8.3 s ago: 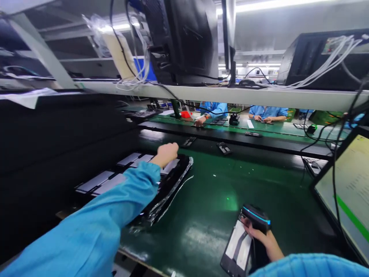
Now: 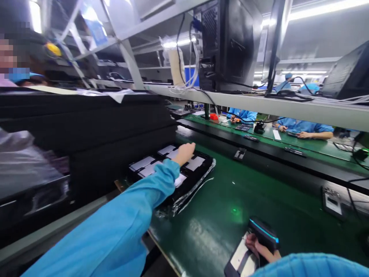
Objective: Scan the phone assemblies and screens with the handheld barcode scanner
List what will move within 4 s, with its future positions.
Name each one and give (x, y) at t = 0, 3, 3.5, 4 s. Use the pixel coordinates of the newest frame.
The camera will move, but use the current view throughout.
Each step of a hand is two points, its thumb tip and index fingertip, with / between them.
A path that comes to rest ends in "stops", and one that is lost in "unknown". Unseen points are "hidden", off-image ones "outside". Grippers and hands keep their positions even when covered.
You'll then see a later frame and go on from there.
black phone assembly with white back panel: hidden (260, 210) (257, 212) (253, 240)
left hand: (196, 153)/(197, 149) (254, 203)/(267, 205) (254, 201)/(258, 212) (260, 212)/(257, 210)

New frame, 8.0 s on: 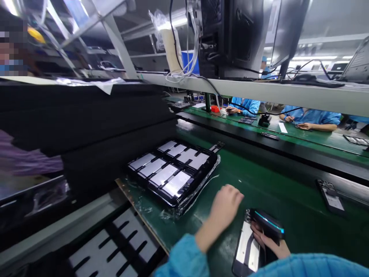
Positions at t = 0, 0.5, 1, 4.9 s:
black handheld barcode scanner: hidden (269, 232) (262, 238) (275, 246)
flat silver phone battery: (176, 183) (181, 185) (241, 203) hidden
left hand: (237, 194)/(237, 197) (183, 177)/(187, 171) (243, 193)/(243, 187) (248, 206)/(260, 204)

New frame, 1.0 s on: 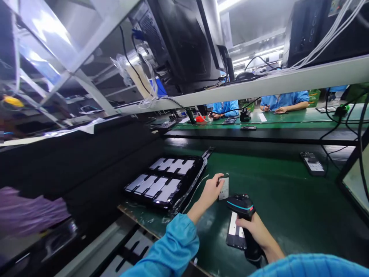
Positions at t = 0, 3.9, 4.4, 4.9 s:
black handheld barcode scanner: (242, 209) (249, 209) (249, 222) (249, 238)
black phone assembly with white back panel: hidden (232, 194) (234, 196) (242, 205)
left hand: (225, 180)/(227, 176) (222, 185)/(235, 182) (229, 182)/(244, 182) (243, 190)/(242, 189)
right hand: (239, 223)/(240, 217) (230, 215)/(240, 207) unknown

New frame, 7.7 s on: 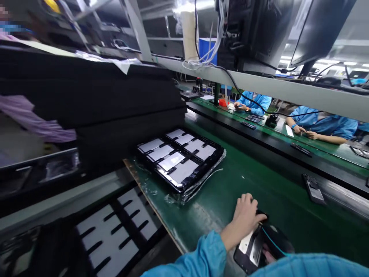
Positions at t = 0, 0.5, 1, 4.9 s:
flat silver phone battery: (171, 161) (206, 168) (233, 174) hidden

